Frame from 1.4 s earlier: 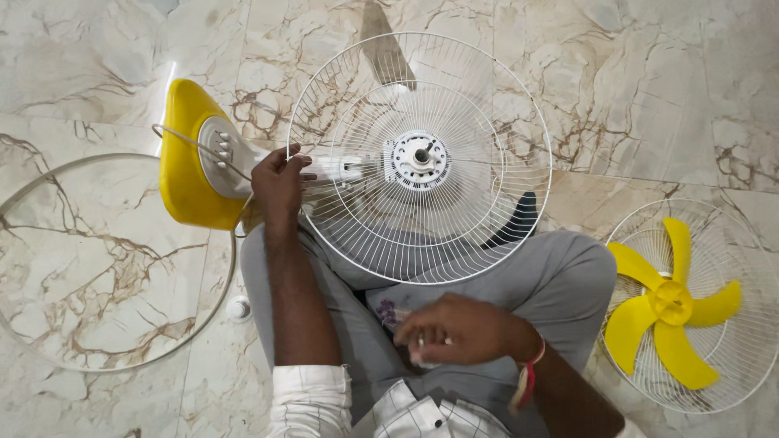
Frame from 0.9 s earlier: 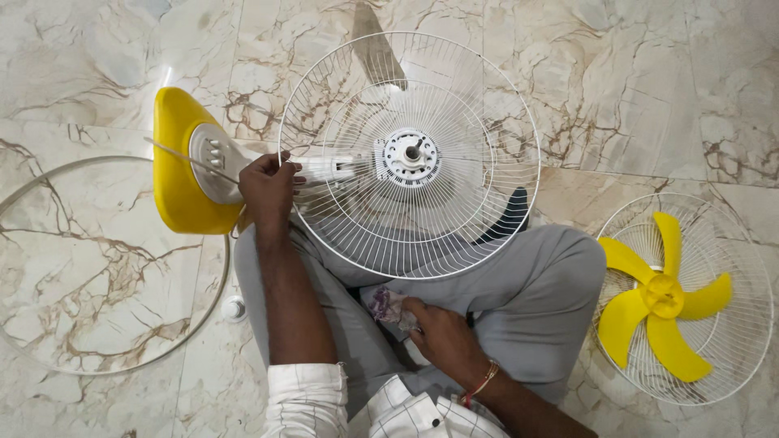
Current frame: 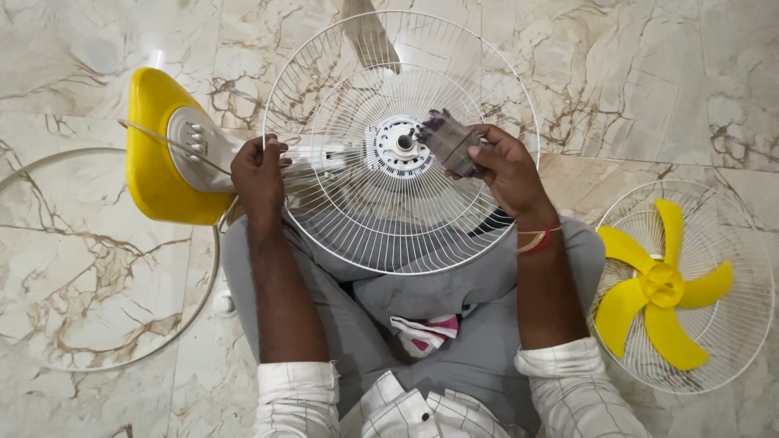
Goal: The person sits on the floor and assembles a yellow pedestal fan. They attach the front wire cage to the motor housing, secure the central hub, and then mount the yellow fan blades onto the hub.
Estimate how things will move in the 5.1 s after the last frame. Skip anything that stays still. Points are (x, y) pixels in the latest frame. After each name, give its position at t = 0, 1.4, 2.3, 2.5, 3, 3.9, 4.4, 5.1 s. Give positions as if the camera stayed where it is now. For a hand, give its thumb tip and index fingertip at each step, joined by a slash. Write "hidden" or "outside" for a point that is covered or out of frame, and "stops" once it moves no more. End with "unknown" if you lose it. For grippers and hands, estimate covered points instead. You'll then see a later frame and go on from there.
purple patterned cloth rag: (448, 141) (463, 148) (431, 140) (437, 153) (433, 145) (433, 166) (462, 213) (412, 191)
left hand: (272, 141)/(276, 140) (408, 190)/(393, 128) (404, 194)/(391, 143) (405, 193)/(391, 143) (407, 193)/(390, 144) (406, 198)/(389, 145) (436, 214)/(449, 197) (412, 198)/(411, 189)
right hand: (475, 148)/(467, 134) (466, 170)/(462, 159) (436, 177)/(426, 160) (451, 181)/(441, 170) (434, 180)/(424, 160) (445, 195)/(433, 180) (478, 223)/(486, 197) (641, 285)/(654, 293)

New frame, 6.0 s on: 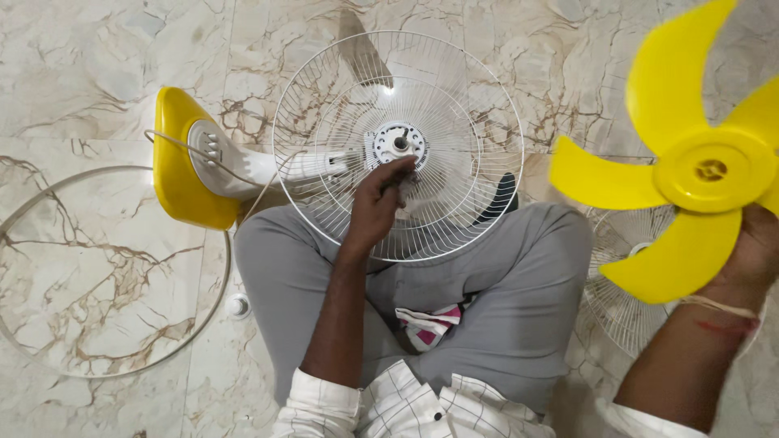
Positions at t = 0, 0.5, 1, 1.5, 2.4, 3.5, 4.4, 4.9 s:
purple patterned cloth rag: (403, 183) (371, 198) (336, 216) (309, 195) (285, 174) (314, 186) (275, 167) (277, 164)
yellow five-blade fan propeller: (712, 169) (418, 102) (408, 93) (410, 112) (406, 112) (419, 83) (405, 116) (402, 117)
left hand: (396, 186)/(411, 158) (306, 157)/(375, 132) (347, 193)/(367, 156) (318, 164)/(316, 150) (267, 156)/(273, 146) (279, 160)/(324, 139) (273, 160)/(261, 148) (275, 165)/(264, 150)
right hand: (749, 208)/(730, 192) (464, 105)/(429, 98) (472, 103)/(436, 98) (452, 132)/(437, 124) (446, 141)/(433, 127) (463, 120)/(435, 102) (443, 141)/(435, 148) (477, 119)/(488, 88)

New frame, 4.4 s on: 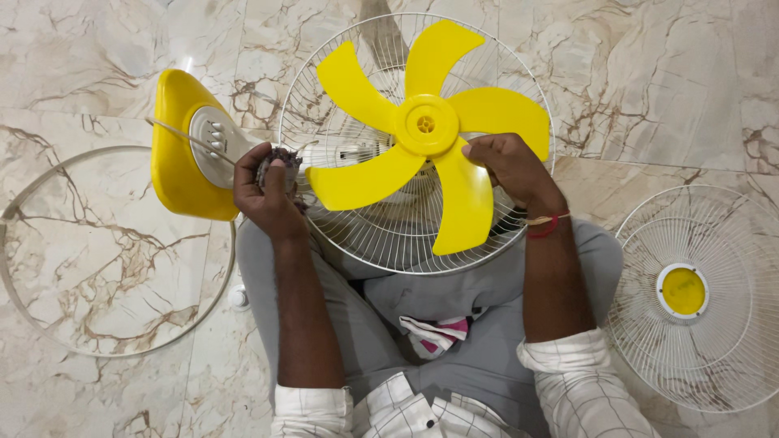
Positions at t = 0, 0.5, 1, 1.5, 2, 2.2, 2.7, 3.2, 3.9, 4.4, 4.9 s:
right hand: (467, 149)/(457, 155) (508, 131)/(525, 95) (534, 151)/(543, 139) (516, 149)/(525, 124) (489, 163)/(498, 119) (476, 228)/(466, 219) (489, 163)/(504, 110) (453, 245)/(439, 220) (473, 190)/(477, 141) (439, 244)/(423, 211) (461, 197)/(460, 153)

